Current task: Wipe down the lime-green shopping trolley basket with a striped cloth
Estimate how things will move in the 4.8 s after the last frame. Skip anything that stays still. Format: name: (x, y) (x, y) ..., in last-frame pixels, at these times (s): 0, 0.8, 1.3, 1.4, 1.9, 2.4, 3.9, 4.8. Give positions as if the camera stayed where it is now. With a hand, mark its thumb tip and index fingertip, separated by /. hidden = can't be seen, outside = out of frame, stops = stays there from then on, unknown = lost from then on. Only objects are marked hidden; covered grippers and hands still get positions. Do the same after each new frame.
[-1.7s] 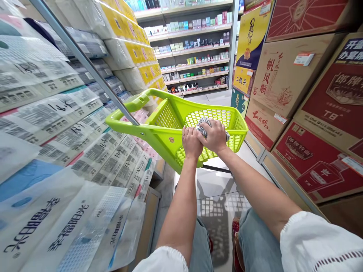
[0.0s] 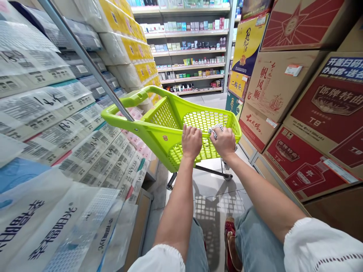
lime-green shopping trolley: (178, 128) (180, 126) (180, 126) (180, 126) (180, 125) (181, 125) (187, 118) (188, 121)
striped cloth: (217, 131) (218, 130) (233, 129) (224, 130) (230, 130) (232, 130) (224, 130) (211, 144)
left hand: (203, 133)/(204, 134) (212, 133)/(213, 134) (212, 132)/(214, 133) (212, 133)/(213, 134) (211, 132)/(212, 134) (225, 132)/(225, 134) (211, 133)/(211, 138) (206, 141)/(208, 145)
right hand: (213, 134)/(214, 131) (216, 135)/(216, 129) (229, 134)/(230, 129) (220, 135)/(221, 130) (228, 136)/(228, 130) (231, 134)/(232, 130) (225, 138)/(225, 133) (208, 154)/(207, 152)

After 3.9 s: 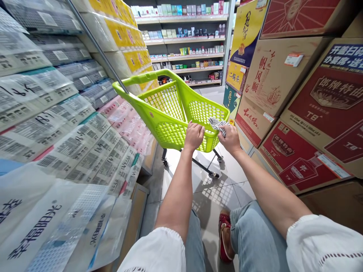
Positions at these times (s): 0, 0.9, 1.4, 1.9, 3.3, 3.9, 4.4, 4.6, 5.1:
striped cloth: (218, 125) (204, 140) (211, 144) (210, 147) (200, 133) (200, 135) (209, 130) (207, 131) (199, 137)
left hand: (204, 128)/(204, 133) (199, 136)/(201, 140) (200, 136)/(201, 140) (199, 136)/(199, 141) (197, 135)/(197, 140) (198, 137)/(196, 143) (199, 138)/(196, 145) (195, 139)/(193, 145) (186, 142)/(188, 144)
right hand: (219, 133)/(219, 129) (201, 150)/(201, 147) (201, 148)/(198, 143) (201, 151)/(199, 149) (202, 137)/(200, 129) (202, 137)/(199, 131) (209, 132)/(208, 127) (207, 134)/(206, 129) (199, 141)/(199, 134)

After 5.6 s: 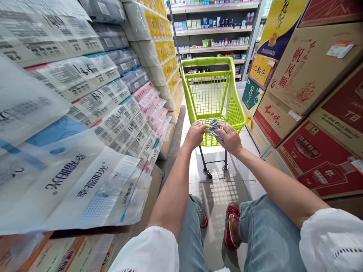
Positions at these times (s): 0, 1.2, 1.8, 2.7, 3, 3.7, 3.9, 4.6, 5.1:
striped cloth: (216, 129) (215, 136) (217, 136) (222, 137) (224, 145) (222, 140) (224, 142) (223, 143) (222, 127)
left hand: (204, 130)/(208, 131) (203, 131)/(208, 130) (203, 130)/(208, 129) (212, 128)/(213, 131) (210, 127)/(211, 128) stops
right hand: (217, 137)/(214, 131) (208, 141)/(206, 139) (211, 139)/(208, 137) (217, 139)/(214, 131) (217, 146)/(213, 143) (215, 142)/(212, 139) (217, 143)/(213, 141) (216, 145)/(212, 143) (218, 133)/(214, 129)

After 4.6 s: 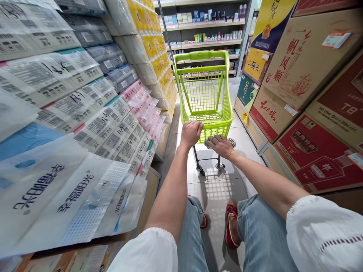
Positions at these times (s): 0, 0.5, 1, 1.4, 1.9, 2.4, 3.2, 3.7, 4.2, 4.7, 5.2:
lime-green shopping trolley: (204, 98) (202, 99) (199, 99) (199, 99) (197, 99) (197, 99) (197, 99) (196, 100) (196, 100) (195, 100) (199, 100)
striped cloth: (220, 142) (217, 126) (219, 138) (214, 128) (216, 135) (214, 137) (208, 120) (213, 119) (218, 118) (213, 119) (206, 124)
left hand: (203, 125)/(203, 128) (204, 127)/(206, 129) (204, 124)/(203, 129) (201, 125)/(203, 129) (200, 124)/(201, 128) (200, 124)/(201, 129) (205, 124)/(207, 127) (209, 124)/(208, 130) (206, 125)/(205, 131) (200, 127)/(200, 132) (192, 127)/(192, 131)
right hand: (212, 144)/(208, 143) (214, 133)/(209, 128) (212, 141)/(209, 139) (209, 132)/(204, 128) (209, 136)/(205, 133) (207, 141)/(203, 138) (209, 125)/(206, 118) (215, 124)/(214, 118) (217, 123)/(216, 117) (215, 123)/(213, 118) (206, 128)/(203, 123)

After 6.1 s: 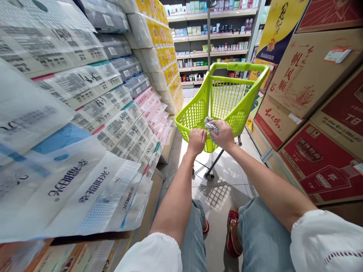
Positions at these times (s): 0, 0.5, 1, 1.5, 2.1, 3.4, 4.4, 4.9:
lime-green shopping trolley: (217, 108) (217, 107) (216, 107) (217, 106) (216, 107) (215, 106) (225, 112) (228, 113)
striped cloth: (211, 125) (209, 134) (212, 149) (208, 142) (208, 142) (207, 122) (200, 121) (193, 123)
left hand: (206, 132)/(205, 137) (204, 133)/(204, 137) (203, 131)/(200, 138) (202, 130)/(199, 137) (201, 129)/(197, 136) (205, 128)/(206, 131) (191, 129)/(194, 129) (190, 129)/(194, 130)
right hand: (212, 130)/(211, 124) (209, 139)/(208, 131) (210, 151)/(206, 149) (207, 146)/(204, 144) (206, 146)/(203, 144) (207, 126)/(206, 121) (201, 126)/(201, 120) (194, 129)/(194, 123)

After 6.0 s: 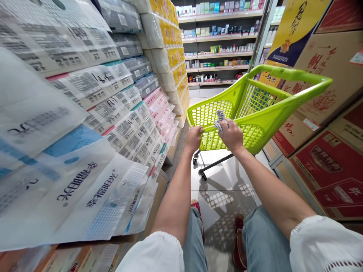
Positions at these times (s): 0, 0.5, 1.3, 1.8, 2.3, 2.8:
striped cloth: (221, 122) (210, 125) (212, 136) (212, 142) (207, 132) (212, 139)
left hand: (201, 130)/(205, 131) (202, 131)/(207, 130) (199, 131)/(204, 127) (197, 130)/(201, 127) stops
right hand: (221, 130)/(221, 122) (210, 133)/(208, 125) (209, 138)/(206, 134) (204, 148)/(201, 147) (204, 136)/(200, 133) (206, 143)/(203, 141)

